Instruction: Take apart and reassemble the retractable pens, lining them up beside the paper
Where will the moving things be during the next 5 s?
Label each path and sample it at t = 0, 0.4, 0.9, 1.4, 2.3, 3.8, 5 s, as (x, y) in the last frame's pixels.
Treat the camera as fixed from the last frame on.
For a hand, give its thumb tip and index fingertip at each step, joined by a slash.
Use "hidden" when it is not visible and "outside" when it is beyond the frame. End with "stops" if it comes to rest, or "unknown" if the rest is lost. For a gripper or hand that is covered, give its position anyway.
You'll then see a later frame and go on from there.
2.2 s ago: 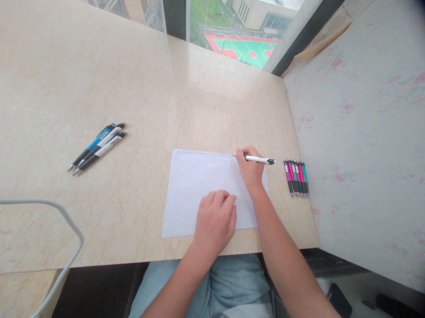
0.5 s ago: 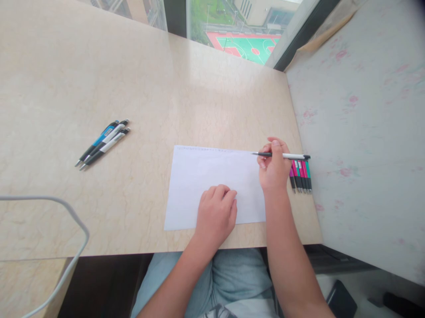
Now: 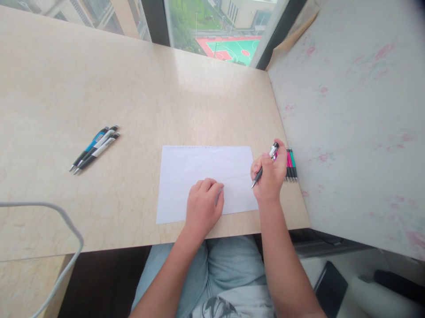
white retractable pen with black grip: (265, 164) (267, 172) (265, 171) (275, 165) stops
left hand: (221, 192)/(223, 189) (221, 191)/(223, 189) (220, 192)/(222, 189) (220, 191)/(223, 189) (221, 192)/(223, 189) (218, 193)/(222, 191) (171, 176)/(175, 170)
right hand: (266, 152)/(277, 138) (265, 166)/(273, 155) (266, 180)/(267, 175) (278, 175)/(278, 176) (243, 191)/(242, 199) (283, 195)/(272, 197) (252, 195)/(245, 199)

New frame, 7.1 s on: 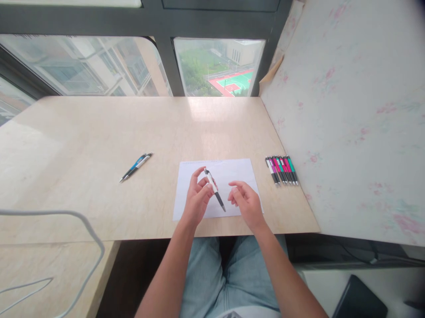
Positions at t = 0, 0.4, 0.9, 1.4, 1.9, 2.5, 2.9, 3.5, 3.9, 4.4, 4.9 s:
white retractable pen (barrel with black clip): (212, 183) (211, 183) (216, 180) (222, 185) (218, 183) (214, 185) stops
black pen grip section: (220, 201) (221, 198) (228, 177) (232, 180) (229, 181) (225, 183) stops
left hand: (212, 186)/(205, 169) (212, 187)/(201, 173) (210, 185)/(208, 181) (215, 190)/(216, 186) (209, 186)/(213, 185) (207, 183)/(210, 188) (207, 183)/(206, 185) stops
right hand: (232, 189)/(228, 188) (229, 200)/(224, 197) (239, 173)/(231, 176) (241, 175)/(233, 180) (238, 178)/(230, 182) (233, 181)/(226, 183) (238, 177)/(229, 183) (234, 181)/(230, 181) (232, 186)/(231, 179) (233, 184)/(230, 182) (232, 183)/(231, 186)

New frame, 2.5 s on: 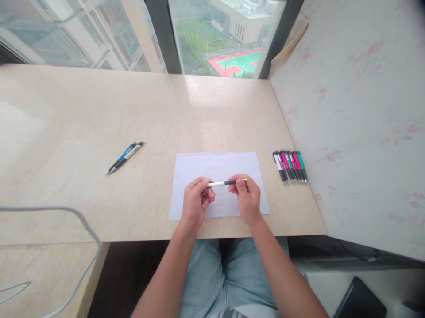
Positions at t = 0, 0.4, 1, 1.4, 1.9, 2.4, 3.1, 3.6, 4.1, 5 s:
left hand: (209, 180)/(211, 185) (208, 181)/(207, 182) (207, 181)/(208, 183) (206, 180)/(207, 183) (207, 179)/(207, 183) (205, 178)/(206, 181) (203, 178)/(204, 180) stops
right hand: (239, 180)/(230, 181) (245, 175)/(233, 180) (239, 179)/(234, 178) (238, 184)/(236, 176) (239, 182)/(234, 180) (237, 181)/(236, 183) (238, 182)/(235, 178) (237, 182)/(235, 177) (238, 180)/(236, 179) (245, 180)/(243, 177)

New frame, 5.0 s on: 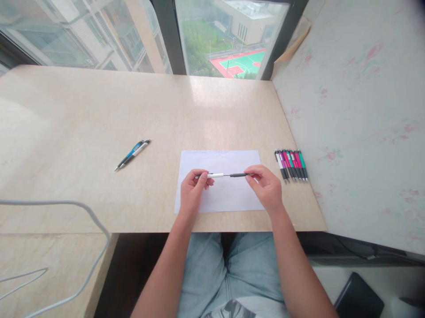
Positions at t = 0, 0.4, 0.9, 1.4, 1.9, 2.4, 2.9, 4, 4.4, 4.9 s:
white retractable pen (barrel with black clip): (214, 175) (209, 172) (207, 172) (206, 169) (208, 170) (208, 170) (215, 175) (192, 172) stops
black pen grip section: (238, 175) (228, 162) (249, 151) (238, 154) (240, 153) (237, 155) (226, 153) stops
thin pen ink refill: (226, 175) (222, 167) (223, 162) (220, 160) (223, 161) (222, 162) (227, 170) (208, 174) stops
small metal pen spring: hidden hidden hidden hidden hidden hidden hidden (235, 176) (234, 159) (231, 161)
left hand: (207, 174)/(207, 174) (203, 177)/(205, 174) (203, 178)/(203, 174) (202, 175)/(203, 172) (203, 175)/(203, 173) (204, 176)/(204, 173) (208, 178)/(209, 176) (194, 171)/(197, 170) stops
right hand: (248, 177)/(246, 174) (247, 159)/(245, 152) (261, 157)/(264, 153) (244, 160)/(242, 154) (245, 160)/(244, 154) (242, 161)/(244, 155) (238, 172)/(237, 163) (240, 178)/(237, 177) (236, 158)/(234, 157) (237, 160)/(236, 159)

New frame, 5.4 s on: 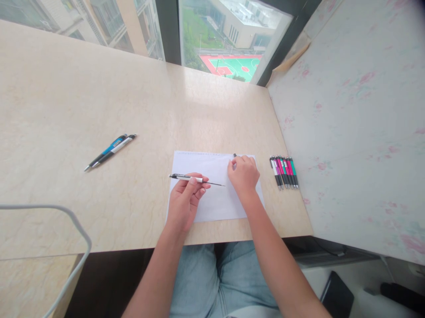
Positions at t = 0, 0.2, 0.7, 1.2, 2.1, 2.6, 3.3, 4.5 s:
white retractable pen (barrel with black clip): (193, 178) (193, 179) (197, 180) (188, 178) (190, 179) (205, 181) (191, 180) (195, 181)
thin pen ink refill: (214, 184) (214, 184) (216, 185) (230, 178) (227, 163) stops
left hand: (197, 178)/(200, 177) (197, 178)/(200, 178) (202, 180)/(205, 179) (192, 177)/(195, 177) (199, 180)/(203, 181) (212, 185)/(209, 178) (200, 182)/(188, 170) (201, 185)/(191, 169)
right hand: (233, 163)/(232, 167) (235, 162)/(234, 166) (224, 181)/(220, 188) (235, 187)/(237, 195) (233, 183)/(224, 182) (218, 189)/(217, 180) (232, 176)/(229, 184) (225, 165)/(222, 163)

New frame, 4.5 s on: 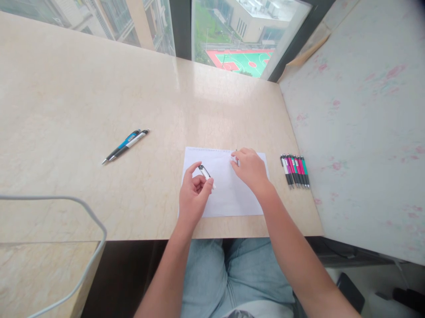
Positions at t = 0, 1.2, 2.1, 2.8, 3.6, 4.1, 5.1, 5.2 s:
white retractable pen (barrel with black clip): (207, 176) (212, 175) (234, 158) (232, 158) (229, 159) stops
left hand: (213, 180)/(202, 164) (217, 183)/(206, 166) (221, 171)/(218, 169) (231, 164)/(224, 167) (234, 181)/(228, 191) (234, 194)/(229, 203) stops
right hand: (235, 161)/(232, 159) (243, 167)/(240, 159) (271, 197)/(266, 194) (258, 196)/(253, 201) (264, 195)/(257, 200) (251, 190)/(248, 196) stops

